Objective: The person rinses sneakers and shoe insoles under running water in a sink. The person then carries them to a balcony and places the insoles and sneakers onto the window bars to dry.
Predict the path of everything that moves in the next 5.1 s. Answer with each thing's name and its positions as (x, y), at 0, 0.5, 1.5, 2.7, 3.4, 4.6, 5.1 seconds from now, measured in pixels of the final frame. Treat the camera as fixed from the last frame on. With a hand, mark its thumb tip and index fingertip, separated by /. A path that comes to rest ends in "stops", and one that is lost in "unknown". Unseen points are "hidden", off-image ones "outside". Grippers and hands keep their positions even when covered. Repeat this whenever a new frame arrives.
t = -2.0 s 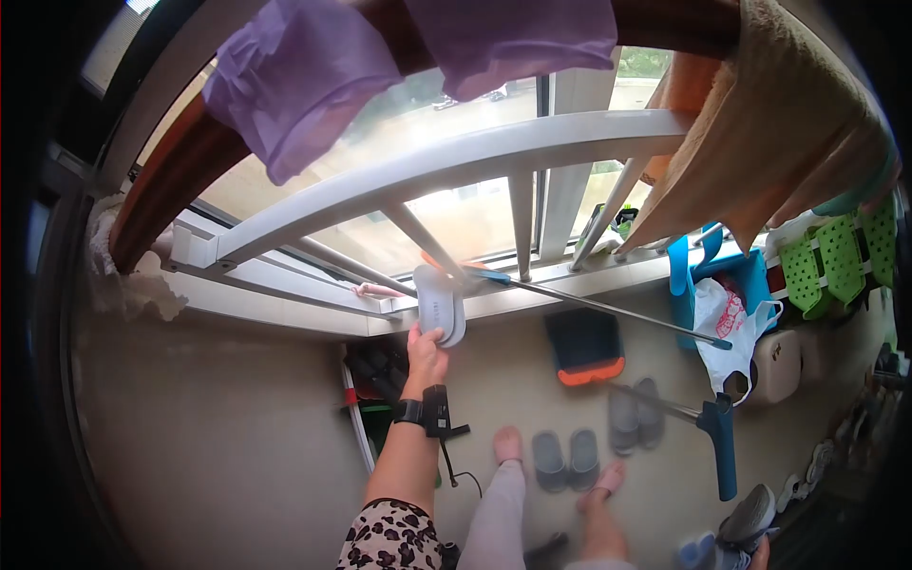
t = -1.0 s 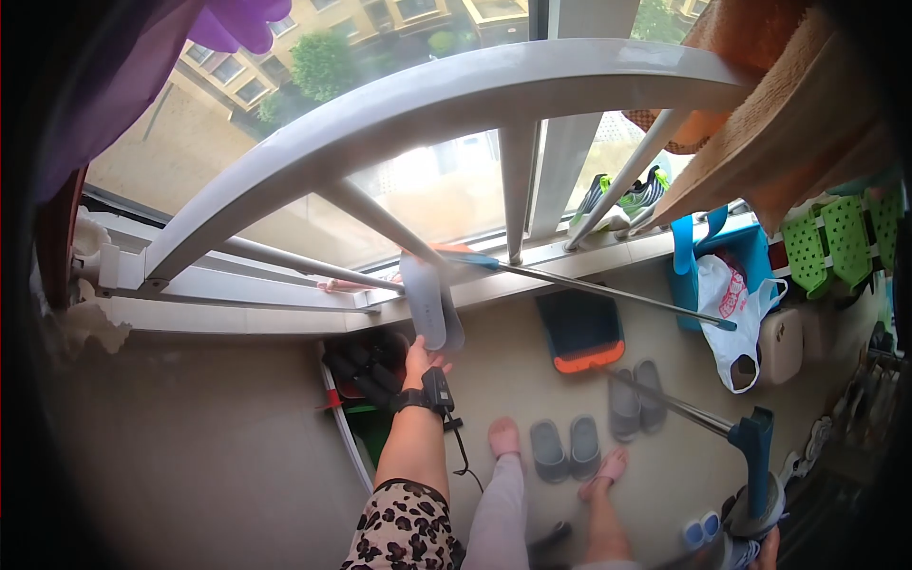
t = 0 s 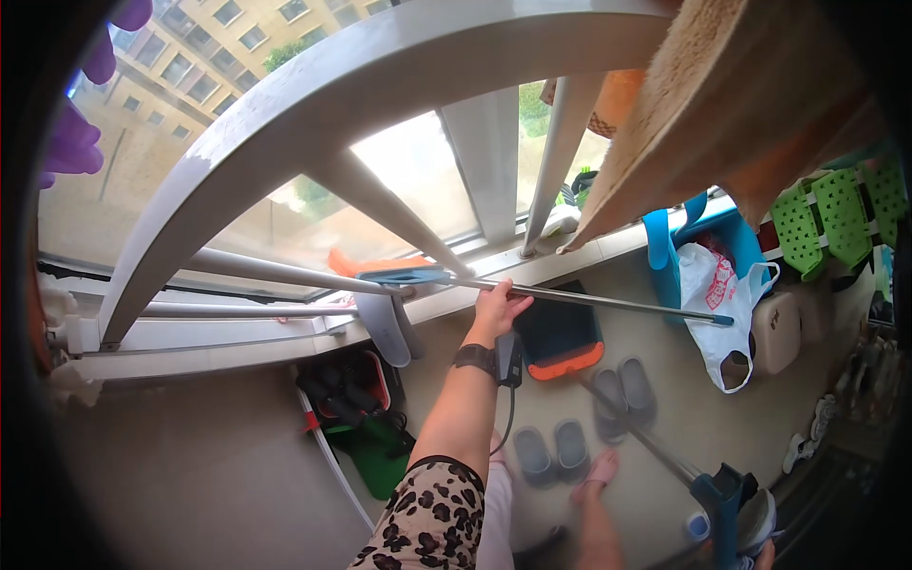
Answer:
blue and orange broom: (534, 292) (552, 311) (677, 441) outside (290, 517) (336, 422) (258, 436)
left hand: (510, 279)/(510, 278) (522, 291)/(523, 293) (591, 455)/(609, 450) outside (270, 535)/(267, 529) (347, 449)/(341, 446) (249, 430)/(246, 433)

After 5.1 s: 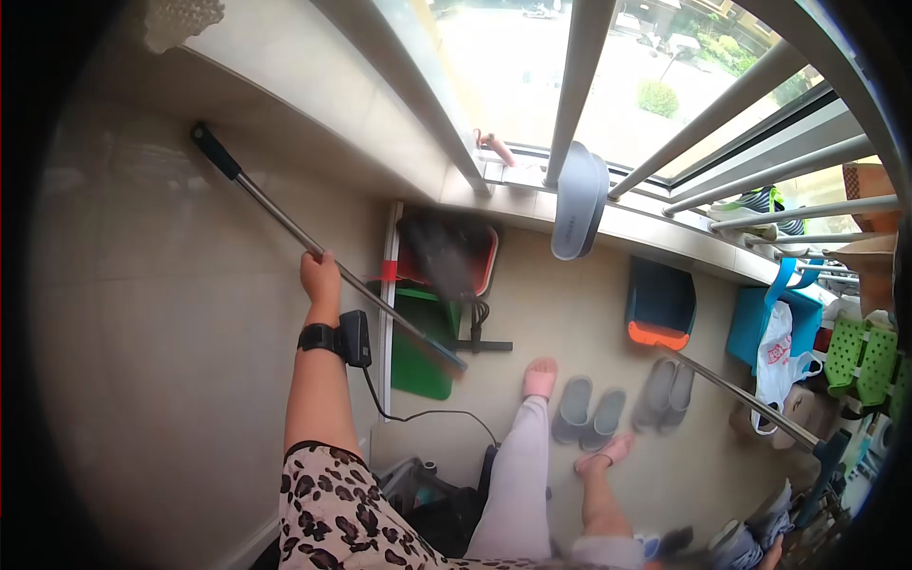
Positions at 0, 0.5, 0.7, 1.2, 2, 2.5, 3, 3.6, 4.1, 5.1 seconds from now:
grey shoe insole: (574, 202) (574, 202) (571, 201) (572, 206) (617, 233) (605, 311) stops
grey shoe insole: (597, 207) (597, 207) (597, 207) (597, 207) (597, 207) (597, 207) (558, 260) (569, 275) (714, 246) (650, 212)
pair of grey-blue sneakers: hidden (742, 541) (741, 546) (731, 547) (722, 546) (725, 525) (721, 500) (718, 505) (718, 517) (704, 530)
left hand: (330, 252)/(320, 254) (492, 256)/(482, 251) (563, 224)/(545, 221) (579, 202)/(572, 202) (637, 228)/(632, 228) (527, 291)/(518, 282) (539, 266)/(540, 256) (546, 294)/(546, 284) (669, 293)/(682, 270) (625, 237)/(643, 223)

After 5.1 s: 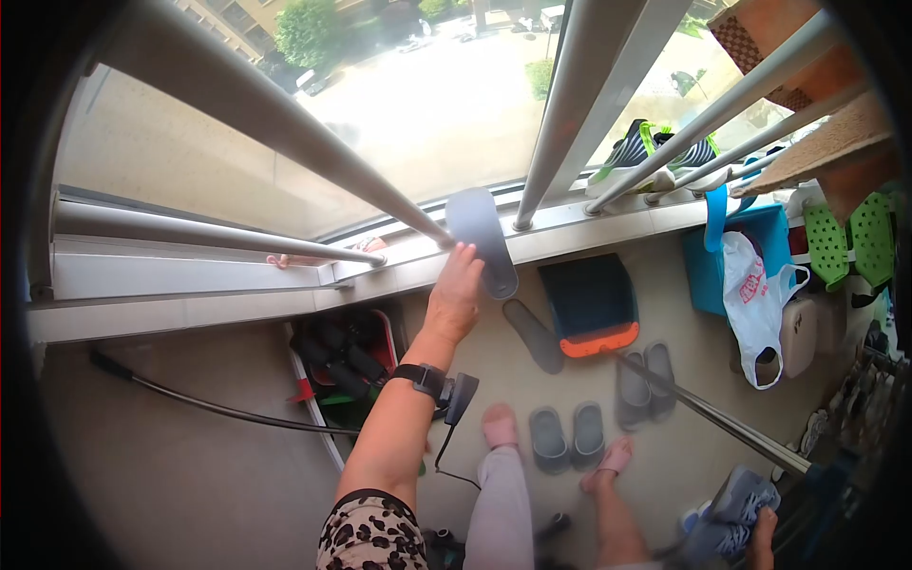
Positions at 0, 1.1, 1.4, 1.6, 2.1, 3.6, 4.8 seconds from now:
grey shoe insole: (533, 336) (533, 336) (533, 336) (533, 336) (533, 336) (505, 398) (568, 192)
pair of grey-blue sneakers: (730, 519) (729, 514) (731, 513) (732, 512) (734, 517) (724, 513) (703, 534)
left hand: (467, 285)/(481, 260) (490, 257)/(498, 237) (485, 258)/(482, 252) (458, 267)/(459, 277) (488, 360)/(472, 353) (501, 420)/(489, 421) (585, 216)/(596, 192)

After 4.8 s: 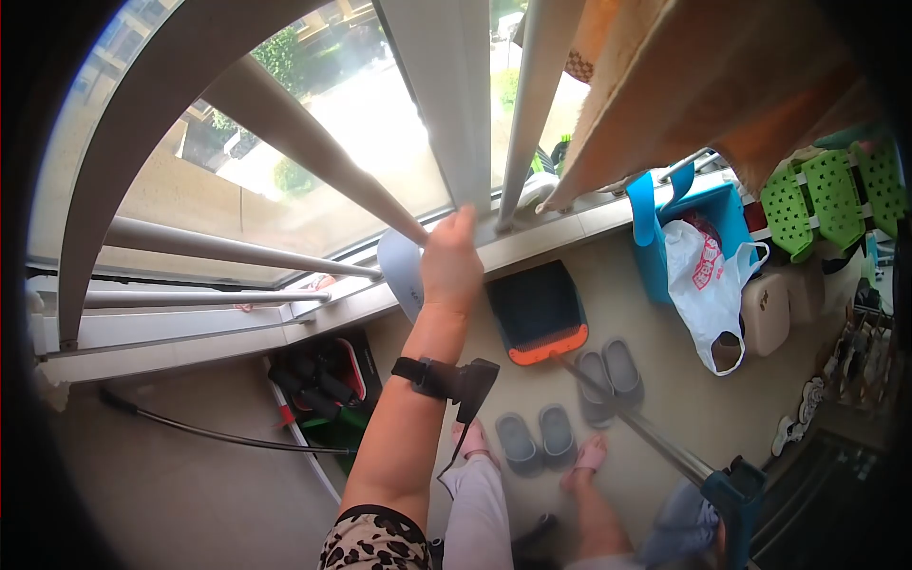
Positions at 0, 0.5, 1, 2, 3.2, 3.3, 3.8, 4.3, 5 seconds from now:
grey shoe insole: (459, 221) (467, 257) (468, 258) (472, 265) stops
blue and orange long-handled dustpan: (540, 319) (540, 319) (540, 319) (540, 319) (449, 493) (459, 502) (573, 550) outside outside
pair of grey-blue sneakers: (681, 524) (683, 524) (697, 526) (739, 526) (782, 467) (783, 453) (797, 436) (789, 457) (769, 489)
left hand: (462, 243)/(470, 220) (488, 306)/(488, 275) (494, 308)/(491, 285) (698, 472)/(684, 453) unknown
right hand: (594, 438)/(592, 435) (608, 438)/(602, 435) (718, 493)/(712, 492) (764, 526)/(757, 527) (813, 461)/(808, 456) (814, 447)/(807, 443) (825, 421)/(818, 411) (821, 441)/(815, 430) (799, 472)/(796, 465)

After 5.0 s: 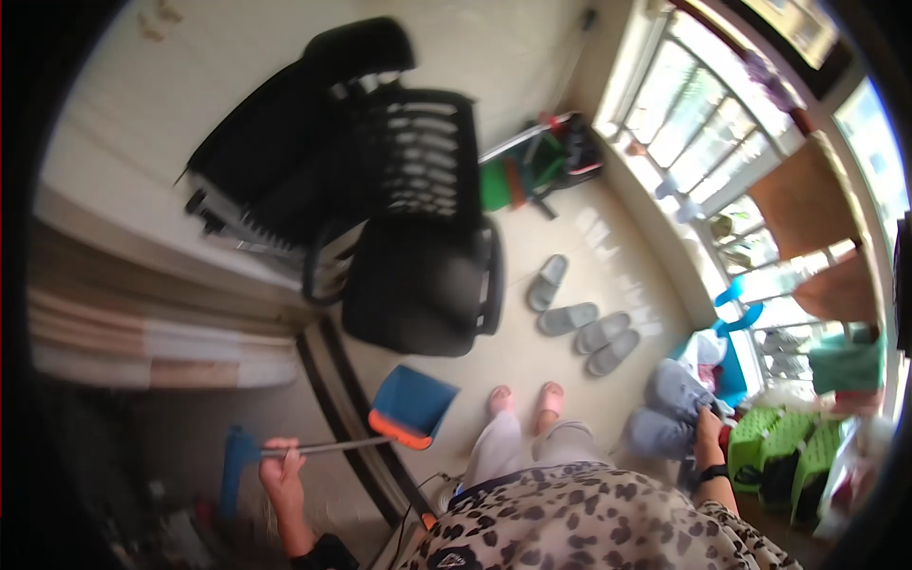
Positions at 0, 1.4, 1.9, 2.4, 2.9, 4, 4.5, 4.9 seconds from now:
blue and orange long-handled dustpan: (413, 406) (428, 391) (428, 391) hidden hidden hidden hidden hidden
pair of grey-blue sneakers: (670, 410) hidden (701, 419) (709, 476) (672, 508) (703, 496) (763, 394) (757, 364)

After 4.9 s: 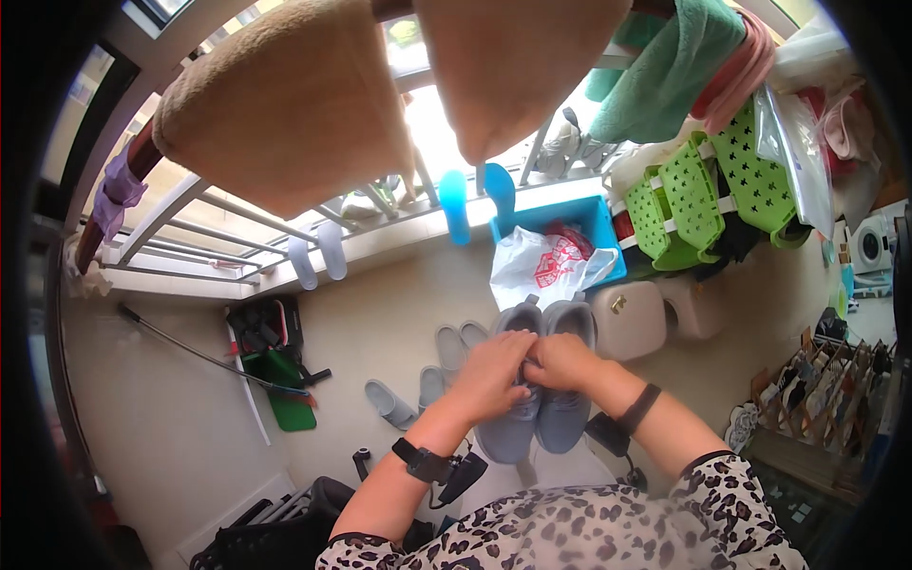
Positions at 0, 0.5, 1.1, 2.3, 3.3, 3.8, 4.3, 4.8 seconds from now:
pair of grey-blue sneakers: (536, 379) (528, 387) (530, 385) (622, 413) (465, 476) (372, 483) (343, 444) (301, 400)
left hand: (526, 391)/(534, 338) (515, 390)/(510, 371) (518, 365)/(521, 348) (392, 510)/(385, 501) (381, 547)/(376, 542) (323, 525)/(321, 489) (319, 474)/(319, 448) (285, 438)/(285, 424)
right hand: (528, 367)/(539, 363) (524, 388)/(526, 365) (532, 373)/(527, 355) (659, 380)/(654, 370) (476, 446)/(469, 434) (364, 460)/(363, 449) (333, 428)/(324, 414) (280, 405)/(276, 387)

